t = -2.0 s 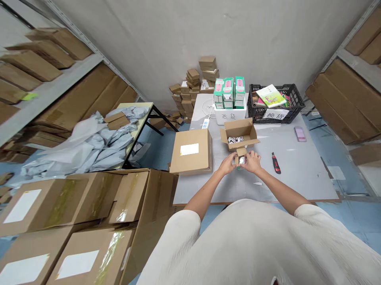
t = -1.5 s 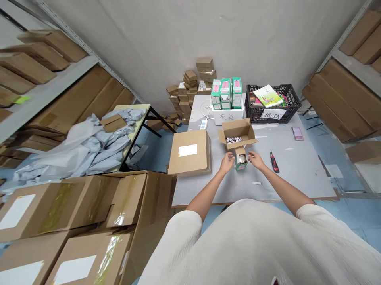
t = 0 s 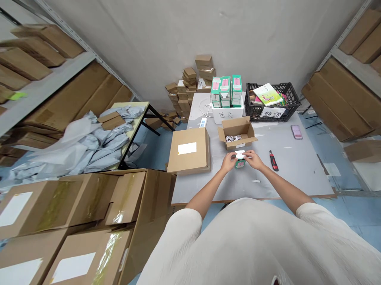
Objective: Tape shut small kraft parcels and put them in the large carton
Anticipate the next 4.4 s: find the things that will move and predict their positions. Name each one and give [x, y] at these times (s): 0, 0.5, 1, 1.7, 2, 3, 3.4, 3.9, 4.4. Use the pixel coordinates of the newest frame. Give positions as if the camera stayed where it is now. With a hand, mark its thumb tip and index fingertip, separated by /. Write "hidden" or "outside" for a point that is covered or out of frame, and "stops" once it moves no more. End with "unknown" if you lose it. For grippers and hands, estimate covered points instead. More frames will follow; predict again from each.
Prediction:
green and pink product box: [240, 159] [239, 159] [240, 159] [241, 163] [241, 157] [257, 115] [252, 95] [242, 88] [239, 88]
left hand: [192, 159]/[191, 156] [191, 161]/[191, 157] [191, 162]/[191, 157] [194, 164]/[191, 151] [196, 159]/[192, 151] [209, 131]/[207, 126] [213, 114]/[211, 107] [209, 107]/[205, 100] [205, 113]/[203, 107]
right hand: [197, 158]/[195, 156] [197, 161]/[195, 158] [197, 165]/[196, 160] [200, 154]/[202, 149] [199, 145]/[204, 142] [213, 129]/[218, 129] [214, 108]/[214, 112] [210, 101]/[207, 104] [209, 109]/[208, 107]

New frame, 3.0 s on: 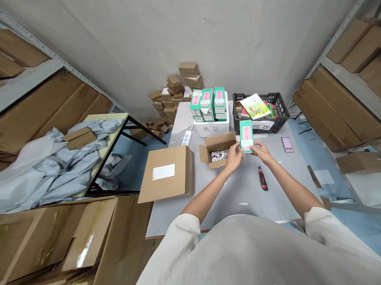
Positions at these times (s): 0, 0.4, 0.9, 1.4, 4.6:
green and pink product box: [246, 136] [241, 113] [231, 103] [236, 103] [236, 103]
small open cardboard box with paper filler: [219, 152] [219, 152] [219, 152] [219, 152] [50, 161]
left hand: [196, 150]/[194, 144] [201, 130]/[199, 121] [197, 121]/[193, 113] [194, 127]/[191, 120] [51, 188]/[35, 182]
right hand: [201, 148]/[206, 146] [203, 122]/[203, 127] [198, 114]/[196, 116] [198, 122]/[196, 119] [70, 158]/[78, 152]

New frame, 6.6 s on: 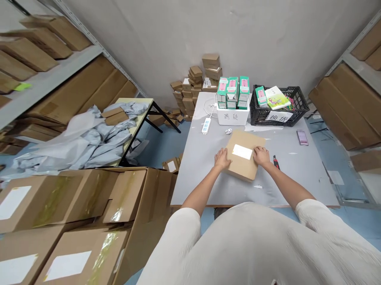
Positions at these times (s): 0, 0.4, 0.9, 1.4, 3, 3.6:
left hand: [186, 162]/[181, 150] [189, 164]/[186, 154] [189, 174]/[189, 162] [171, 164]/[174, 157] unknown
right hand: [209, 154]/[206, 152] [209, 151]/[208, 148] [210, 147]/[213, 142] [209, 158]/[214, 155] [213, 149]/[214, 140] [211, 145]/[215, 136]

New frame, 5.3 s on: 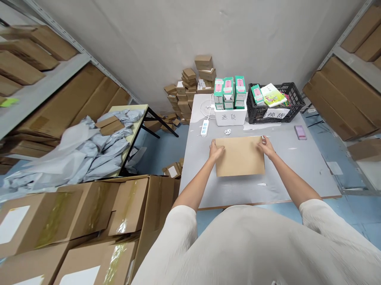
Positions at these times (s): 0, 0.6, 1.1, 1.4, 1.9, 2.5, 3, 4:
red and black utility knife: [281, 168] [281, 168] [281, 168] [281, 168] [281, 168] [275, 162] [270, 159] [236, 146]
left hand: [178, 148]/[168, 140] [171, 144]/[169, 140] [179, 155]/[178, 146] [188, 161]/[183, 148] [190, 160]/[186, 149] [186, 160]/[182, 149] [186, 161]/[181, 149] [174, 159]/[172, 151]
right hand: [210, 144]/[215, 136] [216, 138]/[218, 137] [216, 148]/[216, 143] [216, 149]/[216, 145] [220, 148]/[219, 147] [227, 163]/[229, 162] [227, 167]/[229, 165] [194, 151]/[193, 150]

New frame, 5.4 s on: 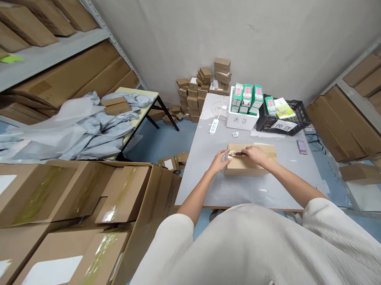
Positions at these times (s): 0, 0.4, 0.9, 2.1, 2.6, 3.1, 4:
taped kraft parcel with white label: [251, 159] [250, 160] [250, 160] [249, 164] [249, 164] [248, 165] [247, 166]
red and black utility knife: [240, 154] [241, 155] [247, 156] [268, 160] [273, 160] [275, 161] [286, 164]
left hand: [185, 160]/[184, 151] [185, 161]/[187, 151] [184, 161]/[187, 151] [182, 160]/[187, 151] [205, 170]/[207, 154] stops
right hand: [196, 155]/[197, 156] [198, 156]/[198, 156] [203, 156]/[202, 157] [223, 157]/[222, 157] [224, 156]/[223, 157] [229, 157]/[227, 158] [241, 158]/[239, 158]

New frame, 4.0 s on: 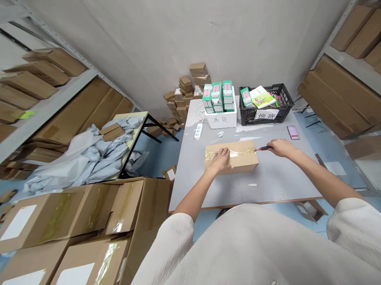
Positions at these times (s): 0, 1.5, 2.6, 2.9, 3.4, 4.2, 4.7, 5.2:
taped kraft parcel with white label: [231, 157] [223, 156] [222, 157] [222, 157] [222, 157] [223, 159] [223, 157] [222, 152]
red and black utility knife: [265, 148] [258, 147] [265, 155] [258, 155] [257, 155] [261, 154] [251, 142] [234, 136]
left hand: [185, 168]/[186, 152] [187, 170]/[189, 156] [189, 159]/[189, 149] [189, 155]/[190, 144] [190, 154]/[189, 145] [189, 154]/[189, 146] [190, 161]/[187, 149] [175, 166]/[174, 154]
right hand: [223, 149]/[222, 150] [215, 152]/[214, 153] [215, 157]/[217, 159] [213, 156]/[210, 157] [211, 159]/[208, 155] [214, 156]/[212, 151] [206, 148]/[205, 143] [191, 146]/[191, 144]

